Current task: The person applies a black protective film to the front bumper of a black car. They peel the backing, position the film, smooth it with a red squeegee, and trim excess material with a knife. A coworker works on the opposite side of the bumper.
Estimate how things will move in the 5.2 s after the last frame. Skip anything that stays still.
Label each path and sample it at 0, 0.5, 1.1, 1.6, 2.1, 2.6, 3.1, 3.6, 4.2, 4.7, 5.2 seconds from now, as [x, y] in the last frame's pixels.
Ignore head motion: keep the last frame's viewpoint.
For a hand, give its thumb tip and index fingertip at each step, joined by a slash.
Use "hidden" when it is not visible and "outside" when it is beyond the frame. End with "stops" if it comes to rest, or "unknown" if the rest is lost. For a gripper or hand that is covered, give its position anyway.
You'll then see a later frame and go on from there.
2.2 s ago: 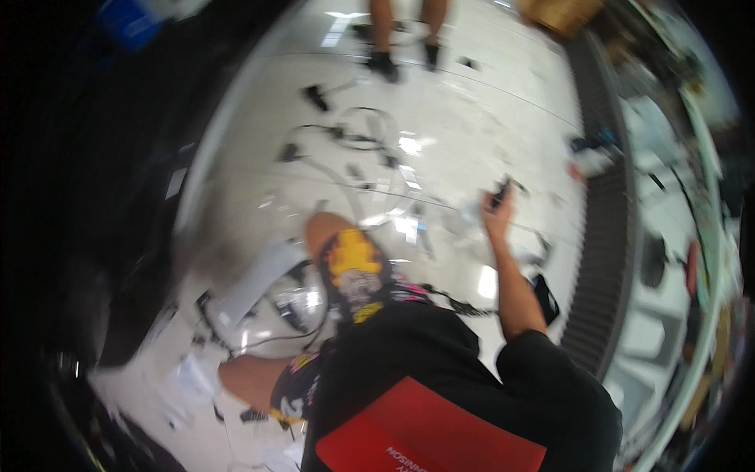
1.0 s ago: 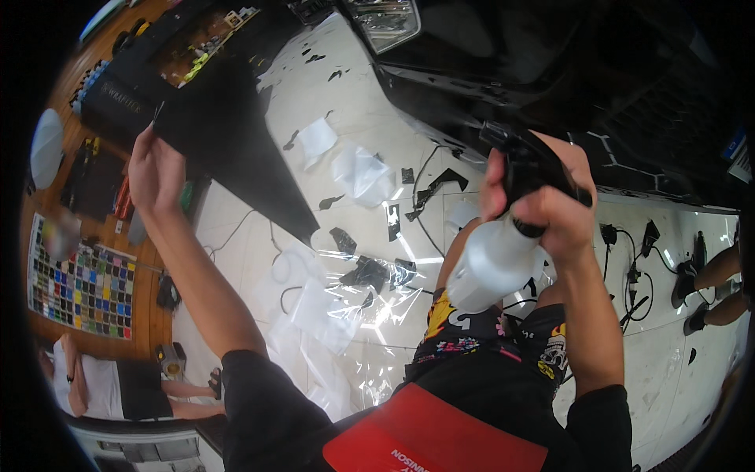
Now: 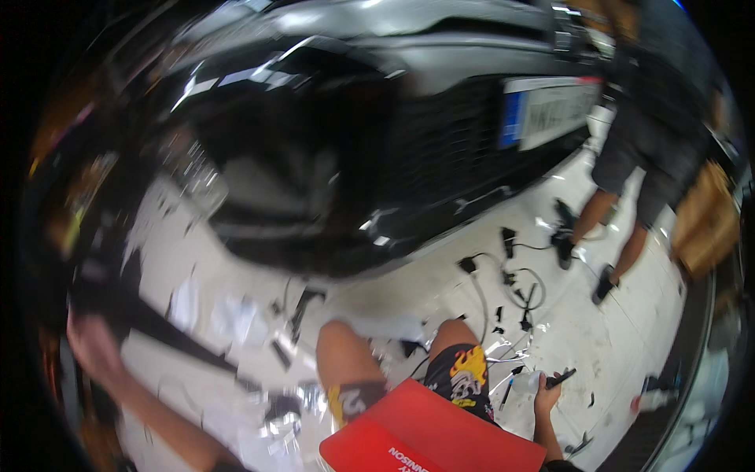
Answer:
black protective film sheet: [130, 301] [145, 280] [173, 281] [228, 306] outside [444, 3] [443, 9] [429, 15] [440, 19] [445, 21] [393, 27]
left hand: [76, 315]/[77, 299] [62, 237]/[62, 223] [84, 241]/[84, 230] [92, 262]/[97, 249] [208, 12]/[197, 3] outside outside [293, 10]/[278, 4] [266, 25]/[254, 14] [256, 23]/[249, 18] unknown
right hand: [546, 374]/[556, 373] [374, 357]/[369, 331] [283, 353]/[283, 339] [420, 287]/[421, 276] [620, 2]/outside [581, 2]/[579, 3] [579, 9]/[578, 13] [565, 4]/[567, 9] [552, 7]/[558, 7] [583, 39]/[584, 35] [499, 441]/[497, 436]

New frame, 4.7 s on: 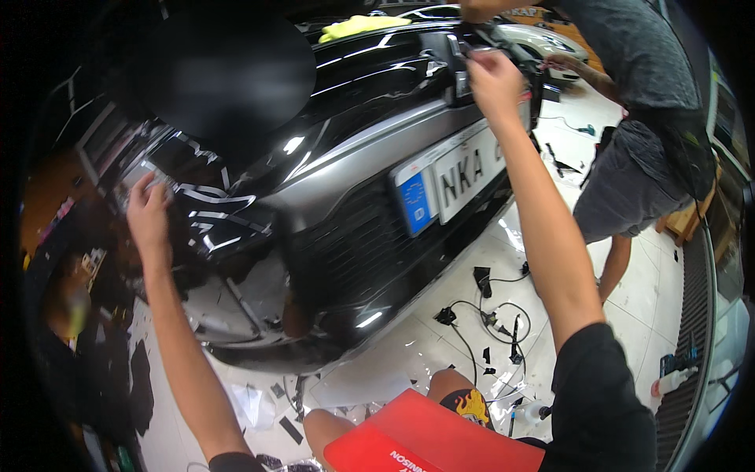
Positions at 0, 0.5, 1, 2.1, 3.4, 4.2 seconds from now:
translucent spray bottle with black trigger: [533, 413] [533, 413] [540, 380] [486, 114] [116, 371] [136, 329]
black protective film sheet: [301, 136] [268, 148] [245, 158] [295, 148] [280, 147] [240, 133]
right hand: [459, 75]/[460, 68] outside/[496, 471] [547, 371]/[564, 356] [419, 66]/[433, 78] [122, 352]/[146, 322] [142, 315]/[158, 277]

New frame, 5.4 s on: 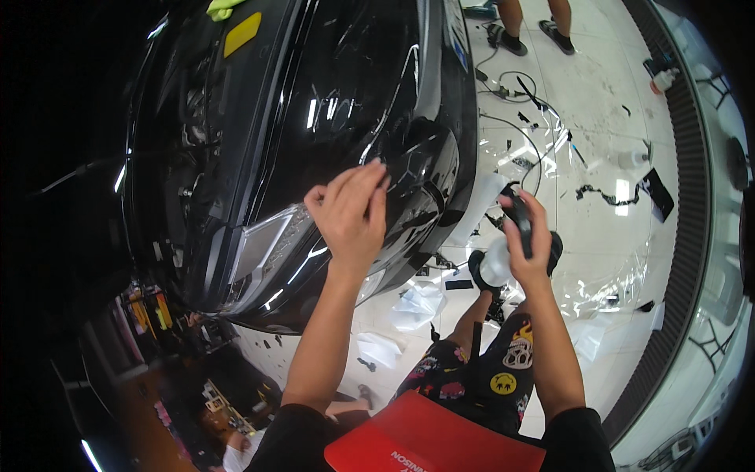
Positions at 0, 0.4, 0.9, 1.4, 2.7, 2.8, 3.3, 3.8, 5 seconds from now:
translucent spray bottle with black trigger: [504, 248] [442, 218] [532, 209] [582, 257] [587, 241] stops
black protective film sheet: [348, 106] [355, 101] [361, 112] [359, 108] [349, 126] [347, 128] [345, 136] [336, 141] [336, 143]
red squeegee: [431, 441] [431, 441] [431, 441] [431, 441] [470, 144] [436, 103] [368, 89] [379, 113] [396, 99]
left hand: [378, 183]/[380, 169] [366, 188]/[370, 176] [375, 190]/[379, 180] [375, 193]/[379, 181] [402, 191]/[400, 183] [404, 188]/[402, 180] [404, 185]/[405, 180] [402, 187]/[405, 183] [413, 188]/[410, 183]
right hand: [502, 224]/[507, 195] [428, 219]/[413, 191] [543, 193]/[548, 178] [592, 248]/[595, 250] [451, 139]/[443, 113] [437, 96]/[430, 74] [385, 87]/[367, 79] [387, 103]/[370, 107] [412, 103]/[392, 104]

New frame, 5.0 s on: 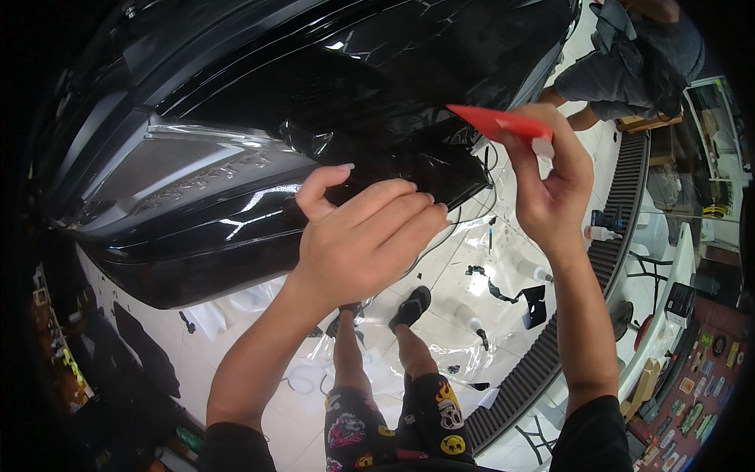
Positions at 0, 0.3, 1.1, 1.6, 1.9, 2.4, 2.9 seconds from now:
black protective film sheet: [377, 94] [387, 92] [397, 84] [396, 89] [359, 87] [373, 86] [358, 79]
red squeegee: [499, 123] [447, 164] [418, 165] [499, 152] [429, 139] [426, 149] [378, 178]
left hand: [425, 222]/[432, 217] [432, 229]/[438, 223] [272, 175]/[247, 161] [266, 181]/[249, 165] [258, 187]/[242, 166] [268, 193]/[254, 170] [275, 200]/[263, 175]
right hand: [505, 140]/[497, 126] [488, 167]/[468, 149] [462, 167]/[446, 148] [505, 171]/[500, 147] [471, 154]/[445, 132] [467, 177]/[439, 152] [429, 192]/[396, 158]

